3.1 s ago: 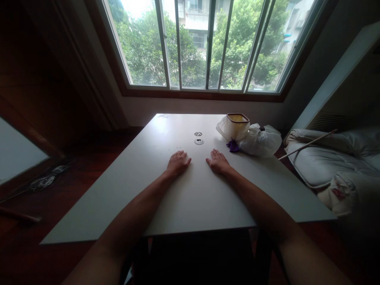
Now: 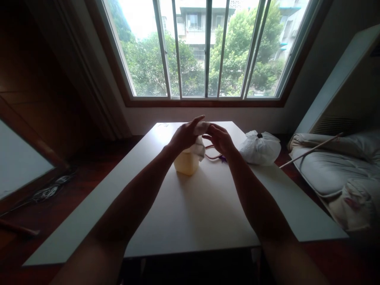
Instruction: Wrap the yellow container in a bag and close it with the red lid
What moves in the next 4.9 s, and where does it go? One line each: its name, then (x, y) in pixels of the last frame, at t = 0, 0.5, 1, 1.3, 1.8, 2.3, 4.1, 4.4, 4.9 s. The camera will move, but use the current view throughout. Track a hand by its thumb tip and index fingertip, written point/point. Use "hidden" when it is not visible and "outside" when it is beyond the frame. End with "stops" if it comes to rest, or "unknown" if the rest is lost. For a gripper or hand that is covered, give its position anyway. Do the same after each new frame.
red ring-shaped lid: (213, 153) (211, 153) (214, 150) (197, 120) (144, 121) (154, 149) (148, 149) stops
white plastic liner bag: (197, 141) (171, 145) (154, 148) (145, 149) stops
small purple cloth: (223, 158) (223, 158) (223, 158) (223, 158) (223, 158) (223, 157) (142, 164) (126, 161) (126, 161)
filled white plastic bag: (259, 148) (259, 148) (259, 148) (259, 148) (259, 148) (259, 148) (245, 144) (227, 127) (213, 138)
right hand: (210, 125)/(204, 126) (205, 148)/(206, 150) (211, 154)/(211, 154) (200, 136)/(198, 136) (210, 135)/(208, 133) (224, 160)/(224, 158) (247, 139)/(246, 136) (236, 121)/(237, 121) (225, 130)/(230, 129)

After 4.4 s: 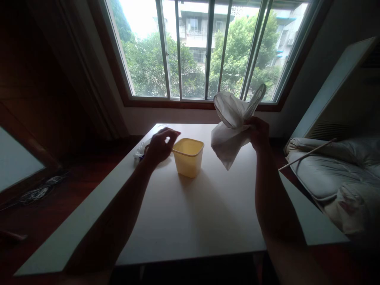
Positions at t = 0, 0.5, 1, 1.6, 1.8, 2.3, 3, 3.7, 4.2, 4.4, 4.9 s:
filled white plastic bag: (233, 131) (222, 142) (228, 151) (223, 151) (216, 162) (212, 171) (218, 162) (218, 163) (214, 169) (214, 168) (217, 164)
left hand: (177, 134)/(180, 135) (201, 135)/(195, 140) (222, 149)/(217, 141) (203, 132)/(201, 135) (201, 131)/(198, 133) (198, 132)/(198, 134) (212, 148)/(210, 149) (210, 150)/(207, 148) (208, 158)/(206, 157) (209, 156)/(206, 157) (211, 155)/(210, 154)
right hand: (242, 125)/(243, 125) (233, 133)/(237, 132) (232, 124)/(234, 127) (240, 130)/(237, 130) (225, 142)/(220, 134) (217, 157)/(214, 153) (217, 138)/(213, 139) (224, 137)/(220, 135) (212, 148)/(210, 148) (215, 144)/(213, 143) (218, 136)/(216, 138)

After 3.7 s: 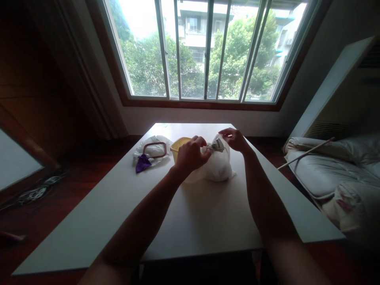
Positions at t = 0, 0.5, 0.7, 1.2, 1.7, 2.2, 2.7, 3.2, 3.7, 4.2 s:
filled white plastic bag: (216, 162) (212, 168) (212, 167) (216, 163) (215, 157) (217, 163) (215, 162) (215, 159) (210, 154) (217, 154)
left hand: (209, 149)/(206, 147) (207, 156)/(205, 156) (207, 154)/(205, 155) (209, 153)/(208, 153) (200, 138)/(197, 136) (214, 153)/(212, 153) (206, 141)/(204, 142) (204, 146)/(200, 148) (177, 123)/(175, 133) (204, 146)/(204, 131)
right hand: (222, 136)/(219, 134) (210, 147)/(209, 146) (213, 143)/(212, 142) (217, 135)/(215, 137) (229, 128)/(227, 131) (220, 131)/(219, 131) (219, 140)/(215, 134) (239, 124)/(240, 124) (250, 130)/(249, 127) (250, 117)/(249, 117)

